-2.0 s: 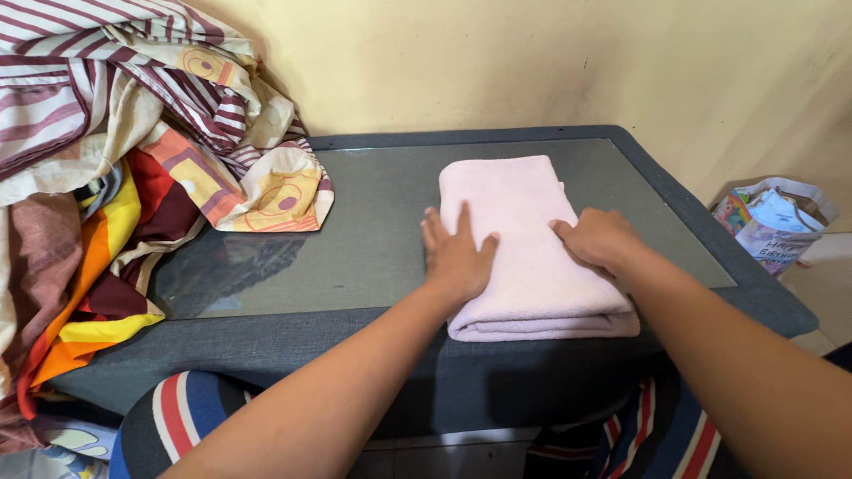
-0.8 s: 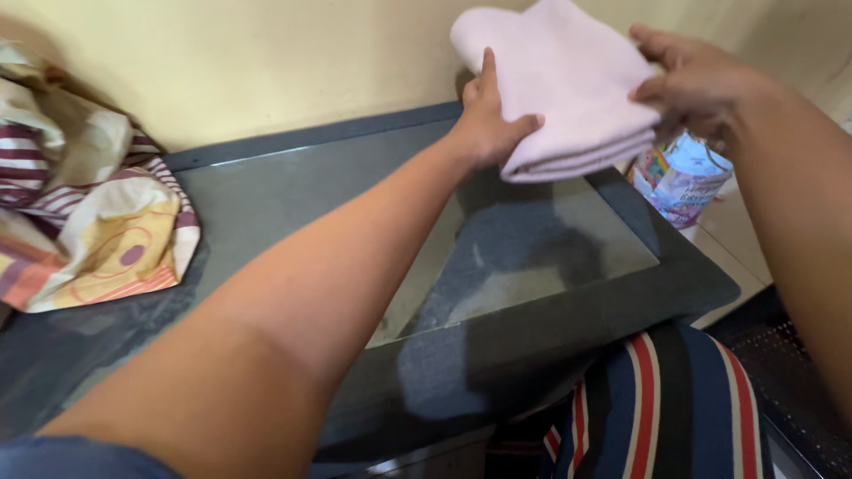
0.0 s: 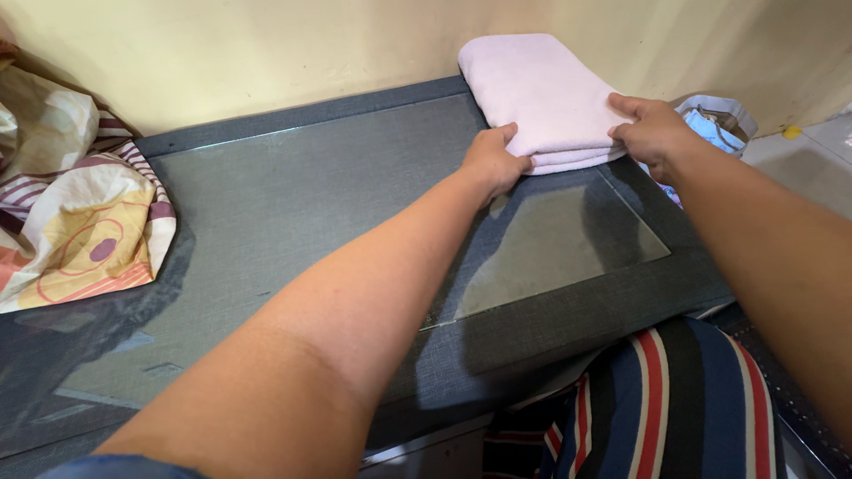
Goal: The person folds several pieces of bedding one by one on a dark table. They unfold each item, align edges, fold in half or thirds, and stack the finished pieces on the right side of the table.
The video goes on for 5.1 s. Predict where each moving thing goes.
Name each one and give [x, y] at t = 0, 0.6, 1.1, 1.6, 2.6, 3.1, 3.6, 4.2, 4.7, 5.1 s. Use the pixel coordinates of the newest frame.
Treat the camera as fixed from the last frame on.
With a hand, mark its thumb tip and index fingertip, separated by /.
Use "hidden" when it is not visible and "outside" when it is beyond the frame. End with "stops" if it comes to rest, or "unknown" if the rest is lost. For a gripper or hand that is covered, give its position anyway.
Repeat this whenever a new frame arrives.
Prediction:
folded pale pink towel: [542, 100] [548, 100] [543, 99] [554, 103] [140, 245] stops
maroon-striped cream sheet with orange squares: [33, 126] [33, 126] [33, 126] [33, 126] outside outside outside outside outside [297, 185]
left hand: [531, 163]/[511, 125] [518, 163]/[508, 139] [512, 162]/[512, 149] [506, 174]/[493, 151] outside outside outside outside outside outside
right hand: [609, 130]/[609, 99] [604, 138]/[619, 90] [602, 141]/[606, 95] [607, 145]/[621, 107] [266, 167]/[272, 153] [56, 132]/[69, 124] [54, 135]/[78, 134] outside outside outside

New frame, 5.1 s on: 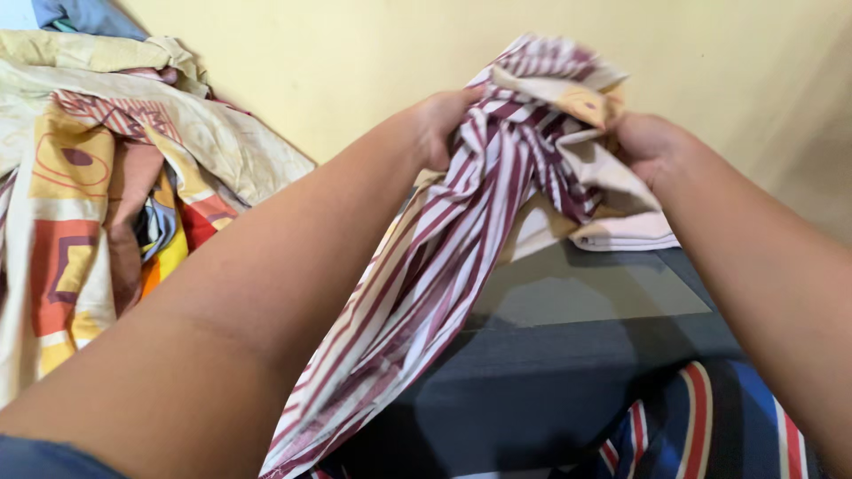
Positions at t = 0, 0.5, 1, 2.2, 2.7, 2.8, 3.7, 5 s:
maroon-striped cream sheet with orange squares: [459, 233] [443, 267] [443, 278] [469, 232] [470, 286] [463, 287] [440, 262] [497, 226]
left hand: [492, 90]/[512, 114] [475, 110]/[500, 136] [491, 105]/[507, 141] [459, 11]/[471, 25] [550, 125]/[562, 124] [532, 133]/[532, 128] [259, 145]/[266, 136] [403, 115]/[393, 114]
right hand: [583, 111]/[564, 125] [523, 105]/[501, 126] [521, 116]/[507, 123] [608, 138]/[608, 153] [547, 136]/[521, 123] [554, 139]/[530, 125] [704, 76]/[693, 94] [655, 55]/[650, 40]

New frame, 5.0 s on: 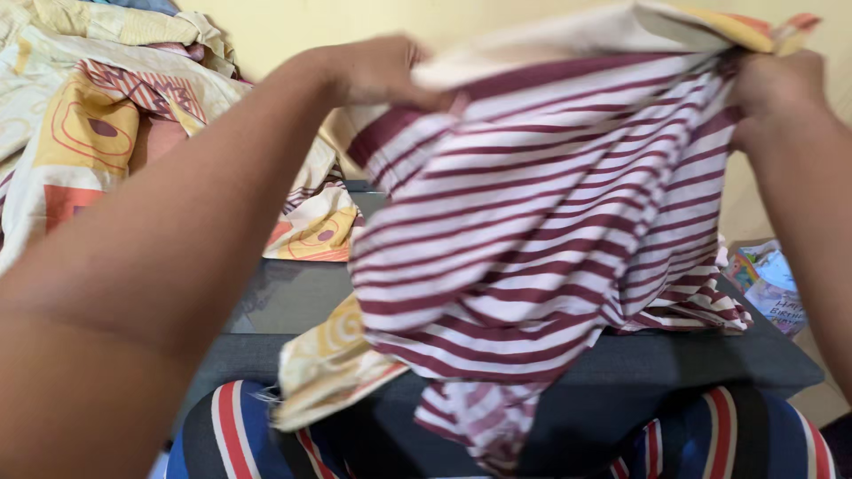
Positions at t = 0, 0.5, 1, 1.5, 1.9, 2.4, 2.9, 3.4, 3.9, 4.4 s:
maroon-striped cream sheet with orange squares: [532, 226] [487, 214] [452, 274] [436, 279] [481, 287] [511, 290] [509, 285] [507, 285] [506, 296] [526, 307]
left hand: [451, 103]/[439, 100] [293, 8]/[343, 24] [255, 130]/[282, 134] [155, 88]/[170, 103] [416, 84]/[410, 113] [494, 119]/[493, 128] [493, 79]/[490, 91] [499, 101]/[498, 112] [535, 113]/[525, 103] [460, 199]/[468, 200]
right hand: [729, 57]/[725, 39] [703, 109]/[681, 97] [610, 172]/[617, 169] [698, 85]/[686, 72] [596, 94]/[599, 108] [536, 142]/[547, 128] [534, 95]/[553, 74] [530, 86]/[534, 80] [531, 88]/[519, 113] [640, 191]/[647, 219]

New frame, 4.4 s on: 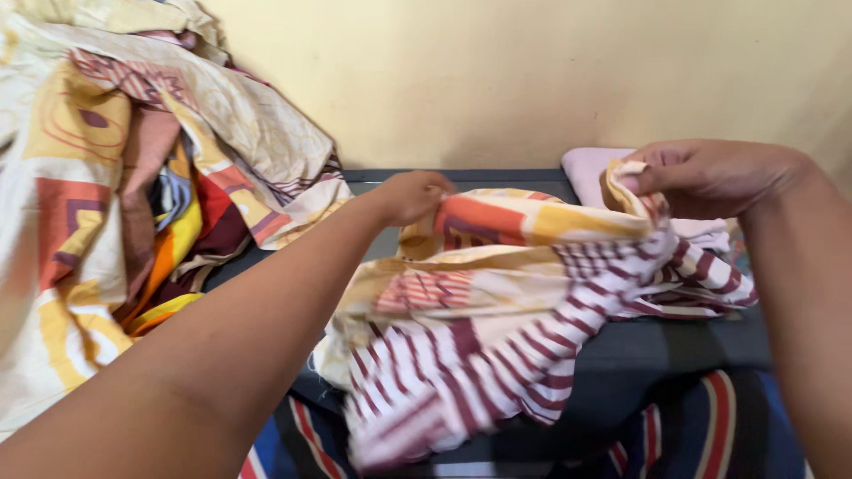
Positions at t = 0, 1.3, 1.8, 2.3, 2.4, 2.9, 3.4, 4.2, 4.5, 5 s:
maroon-striped cream sheet with orange squares: [506, 299] [517, 266] [474, 196] [466, 201] [461, 181] [404, 163] [395, 169] [448, 208] [425, 265] [448, 307]
left hand: [439, 191]/[448, 192] [314, 100]/[307, 102] [219, 24]/[208, 27] [194, 63]/[193, 30] [182, 27]/outside [118, 20]/outside outside outside/[184, 7] [219, 101]/[243, 114] [270, 172]/[268, 198]
right hand: [617, 181]/[624, 209] [680, 107]/[675, 128] unknown

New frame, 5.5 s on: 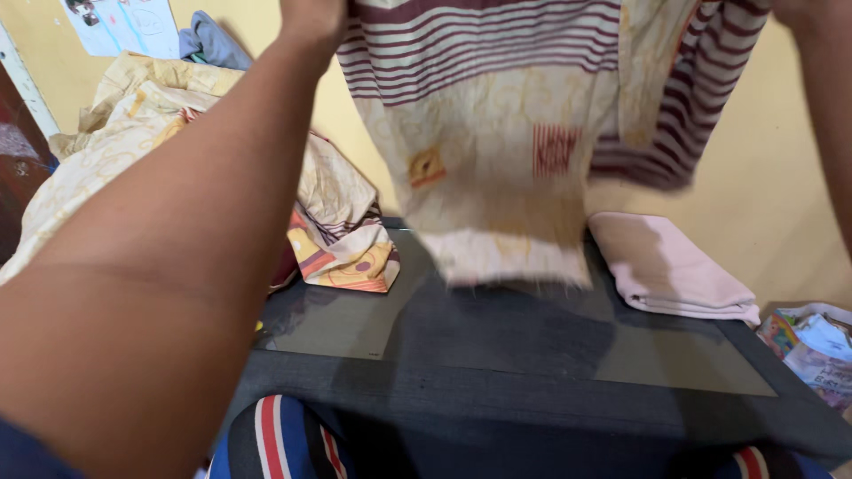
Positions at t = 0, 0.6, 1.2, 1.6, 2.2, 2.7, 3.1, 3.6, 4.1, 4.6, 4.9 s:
maroon-striped cream sheet with orange squares: [513, 106] [509, 274] [509, 273] [525, 248] [517, 290] [502, 262] [512, 337] [502, 318] [488, 186] [487, 231] [488, 282]
left hand: outside [335, 309]/[349, 294] [324, 235]/[335, 260] [289, 105]/[327, 125] [332, 172]/[337, 178] [312, 177]/[342, 200] [347, 286]/[356, 306] [351, 260]/[362, 277] [314, 41]/[348, 62] [333, 76]/[339, 100] [335, 149]/[325, 163]

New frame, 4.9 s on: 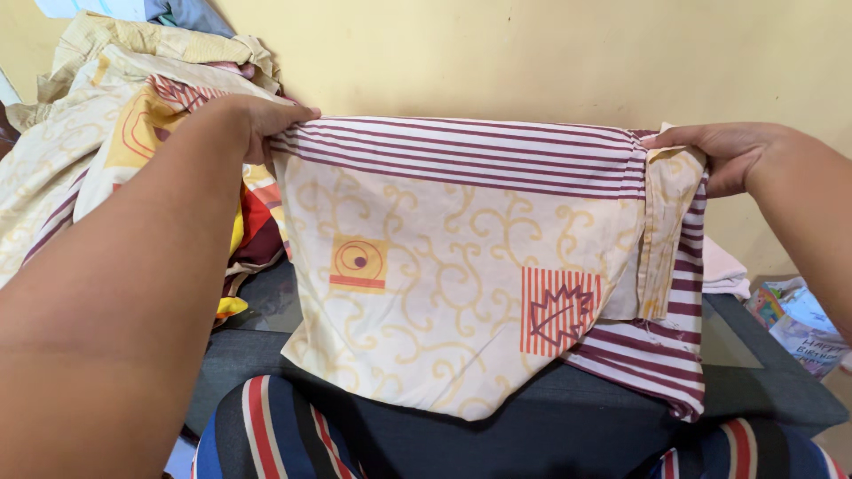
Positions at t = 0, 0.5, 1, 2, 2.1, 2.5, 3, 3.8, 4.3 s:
maroon-striped cream sheet with orange squares: [479, 259] [494, 188] [487, 130] [495, 321] [495, 321] [495, 291] [483, 296] [486, 312] [460, 308]
left hand: [315, 123]/[304, 138] [274, 46]/[289, 59] [292, 34]/[279, 21] [325, 298]/[305, 317] [339, 280]/[327, 292] [336, 212]/[326, 209] [387, 241]/[364, 215] [355, 295]/[327, 295] [313, 269]/[318, 273]
right hand: [644, 144]/[635, 147] [692, 58]/[672, 56] [686, 76]/[675, 60] [675, 265]/[641, 309] [659, 254]/[637, 295] [630, 234]/[636, 220] [585, 236]/[599, 205] [590, 297]/[588, 273] [465, 285]/[466, 257]

